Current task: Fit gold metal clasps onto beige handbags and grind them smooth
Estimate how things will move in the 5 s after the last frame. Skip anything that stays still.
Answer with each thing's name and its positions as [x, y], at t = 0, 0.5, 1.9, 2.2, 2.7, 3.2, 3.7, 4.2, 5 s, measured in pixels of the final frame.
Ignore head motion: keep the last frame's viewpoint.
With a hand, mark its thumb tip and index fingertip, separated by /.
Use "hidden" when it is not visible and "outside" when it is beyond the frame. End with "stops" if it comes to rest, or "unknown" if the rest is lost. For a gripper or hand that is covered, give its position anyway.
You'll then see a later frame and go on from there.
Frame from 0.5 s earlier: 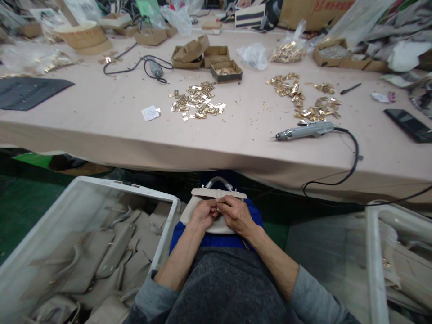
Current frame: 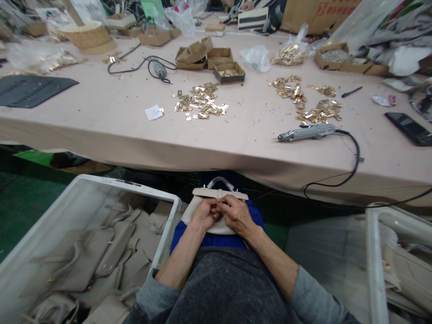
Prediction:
left hand: [222, 201]/[218, 200] [222, 199]/[218, 198] [225, 197]/[222, 193] [225, 197]/[221, 193] [226, 196]/[221, 193] [227, 198]/[224, 191] stops
right hand: [222, 207]/[217, 209] [226, 196]/[224, 198] [225, 189]/[225, 192] [224, 190]/[224, 193] [224, 191]/[224, 193] [226, 189]/[226, 191] [224, 191]/[224, 193] [224, 190]/[225, 191] [227, 188]/[227, 191]

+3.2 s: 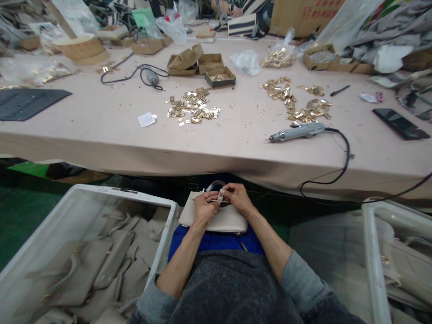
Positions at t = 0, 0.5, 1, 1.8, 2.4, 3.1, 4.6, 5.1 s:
beige handbag: [214, 214] [214, 214] [214, 215] [214, 213] [217, 213] [220, 224] [221, 228] [219, 221]
left hand: [223, 201]/[219, 194] [222, 200]/[220, 195] [222, 200]/[219, 195] [223, 199]/[222, 194] [221, 203]/[219, 198] [222, 205]/[219, 197] [223, 204]/[221, 204] [221, 204]/[221, 205]

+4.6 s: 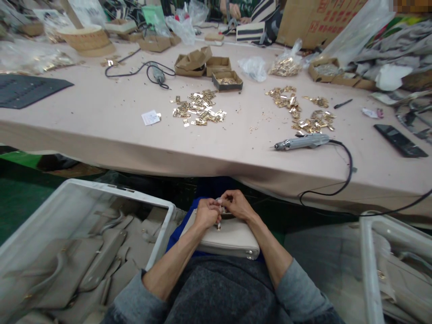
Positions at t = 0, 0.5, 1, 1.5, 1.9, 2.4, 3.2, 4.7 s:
beige handbag: [221, 233] [219, 226] [222, 223] [223, 224] [220, 224] stops
right hand: [219, 200]/[221, 203] [220, 198]/[221, 202] [281, 158]/[278, 163] [299, 133]/[331, 136] [301, 130]/[318, 136] [198, 119]/[203, 123] [197, 122]/[200, 121] [193, 122]/[192, 122]

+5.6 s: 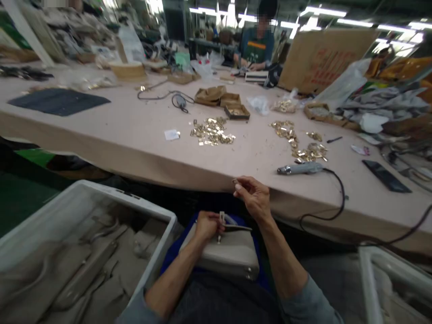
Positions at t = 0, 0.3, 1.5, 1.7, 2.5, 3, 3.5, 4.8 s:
gold metal clasp plate: [235, 182] [230, 211] [225, 219] [224, 221] [225, 220] [226, 222] [227, 226] [232, 224]
left hand: [226, 222]/[225, 221] [228, 221]/[226, 221] [228, 220]/[229, 222] [228, 220]/[229, 222] [227, 223]/[228, 222] [222, 229]/[229, 226] [225, 229]/[230, 228] [233, 229]/[232, 232]
right hand: [238, 187]/[237, 181] [232, 215]/[230, 204] [226, 216]/[223, 215] [226, 216]/[223, 215] [225, 215]/[224, 213] [227, 223]/[223, 219] [231, 226]/[227, 223] [236, 227]/[230, 223]

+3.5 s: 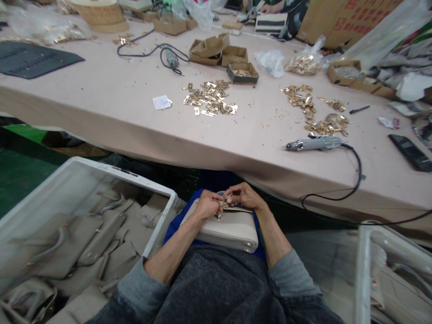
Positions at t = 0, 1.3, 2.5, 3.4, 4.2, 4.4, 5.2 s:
beige handbag: [221, 227] [224, 224] [223, 215] [226, 214] [225, 211] stops
gray corded rotary tool: [315, 144] [315, 144] [317, 141] hidden [309, 126] stops
left hand: [222, 205]/[228, 203] [231, 204]/[230, 207] [229, 198]/[227, 207] [228, 198]/[225, 207] stops
right hand: [228, 202]/[225, 199] [234, 204]/[229, 199] [308, 134]/[340, 142] unknown

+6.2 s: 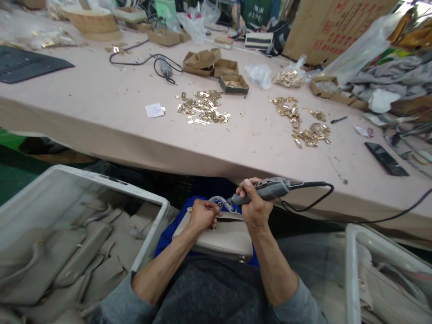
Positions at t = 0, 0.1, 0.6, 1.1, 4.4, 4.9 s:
beige handbag: [216, 234] [215, 235] [214, 234] [214, 234] [226, 217] [216, 229]
gray corded rotary tool: [261, 192] [256, 192] [251, 192] [243, 194] [304, 135] [324, 140]
right hand: [247, 181]/[250, 185] [242, 182]/[244, 186] [234, 183]/[237, 186] [225, 187]/[228, 189] [313, 120]/[312, 127] [337, 123]/[337, 130]

